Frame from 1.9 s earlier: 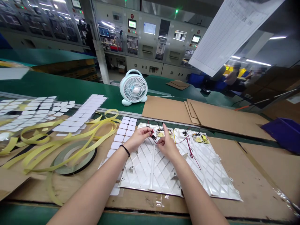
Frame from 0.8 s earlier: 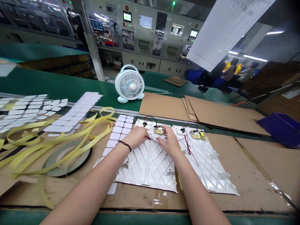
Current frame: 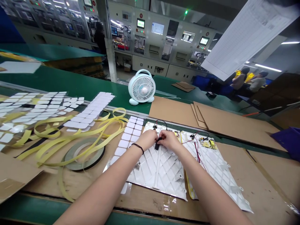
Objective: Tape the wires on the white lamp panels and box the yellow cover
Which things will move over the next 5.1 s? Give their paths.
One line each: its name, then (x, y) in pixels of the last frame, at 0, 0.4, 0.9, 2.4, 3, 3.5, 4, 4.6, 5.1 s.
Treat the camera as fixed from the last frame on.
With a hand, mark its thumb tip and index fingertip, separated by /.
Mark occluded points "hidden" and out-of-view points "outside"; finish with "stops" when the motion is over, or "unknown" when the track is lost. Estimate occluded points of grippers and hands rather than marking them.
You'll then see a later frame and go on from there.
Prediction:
short black tape strip: hidden hidden hidden hidden hidden (87, 212) (101, 188) outside (236, 147)
roll of black tape with yellow backing: (84, 154) (84, 154) (84, 154) (84, 154) (82, 167) (86, 168) (87, 168) (86, 162) (85, 158)
red and black wires: (157, 141) hidden hidden hidden (165, 138) stops
left hand: (157, 140)/(157, 142) (154, 139)/(159, 139) (153, 141)/(158, 139) (60, 207)/(62, 211) (95, 189)/(96, 199) (82, 160)/(81, 172) (92, 187)/(96, 188) (97, 171)/(95, 169) (175, 156)/(182, 156)
right hand: (159, 143)/(160, 139) (159, 143)/(159, 139) (159, 141)/(159, 137) (153, 148)/(153, 139) (101, 196)/(89, 194) outside (105, 195)/(115, 195) outside (230, 158)/(238, 148)

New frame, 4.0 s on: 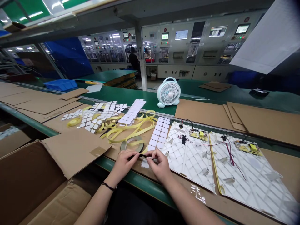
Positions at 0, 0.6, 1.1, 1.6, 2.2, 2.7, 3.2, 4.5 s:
short black tape strip: (144, 156) (143, 180) (287, 149) (255, 145) (238, 126) (239, 132) (231, 134) (244, 132)
roll of black tape with yellow backing: (133, 148) (133, 144) (134, 141) stops
red and black wires: (231, 156) (231, 156) (231, 156) (212, 151) (216, 141) (219, 142) (218, 142) (220, 140)
left hand: (139, 155)/(141, 157) (140, 147)/(138, 148) (199, 143)/(206, 145) (218, 141)/(215, 142) (220, 140)/(219, 142) (223, 140)/(225, 141) (224, 141)/(219, 146) (221, 140)/(219, 144)
right hand: (148, 159)/(154, 161) (146, 184)/(149, 180) (275, 160)/(293, 151) (245, 156)/(263, 146) (225, 141)/(237, 127) (228, 141)/(237, 129) (227, 143)/(230, 131) (231, 140)/(239, 130)

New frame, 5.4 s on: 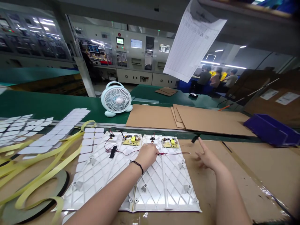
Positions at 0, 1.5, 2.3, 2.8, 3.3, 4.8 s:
white lamp panel with yellow cover: (164, 173) (164, 173) (164, 173) (164, 173) (164, 173) (102, 201)
short black tape strip: (195, 138) (160, 155) (159, 153) (159, 153) (157, 152) hidden
red and black wires: (164, 154) (158, 152) (185, 157) (185, 157) (185, 157) hidden
left hand: (156, 153)/(159, 156) (155, 153)/(158, 156) (156, 157)/(159, 156) (156, 159)/(159, 156) (151, 173)/(159, 166) (18, 184)/(47, 156)
right hand: (196, 152)/(200, 141) (160, 156)/(161, 148) (162, 155)/(158, 148) (164, 155)/(159, 148) (159, 156)/(160, 155) unknown

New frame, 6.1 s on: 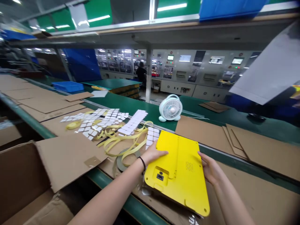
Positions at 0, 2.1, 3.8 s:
white lamp panel with yellow cover: (179, 169) (82, 144) (44, 195)
left hand: (170, 153)/(166, 143) outside/(28, 113) (46, 149)/(45, 146)
right hand: (196, 153)/(191, 155) (88, 179)/(116, 132) (157, 203)/(156, 184)

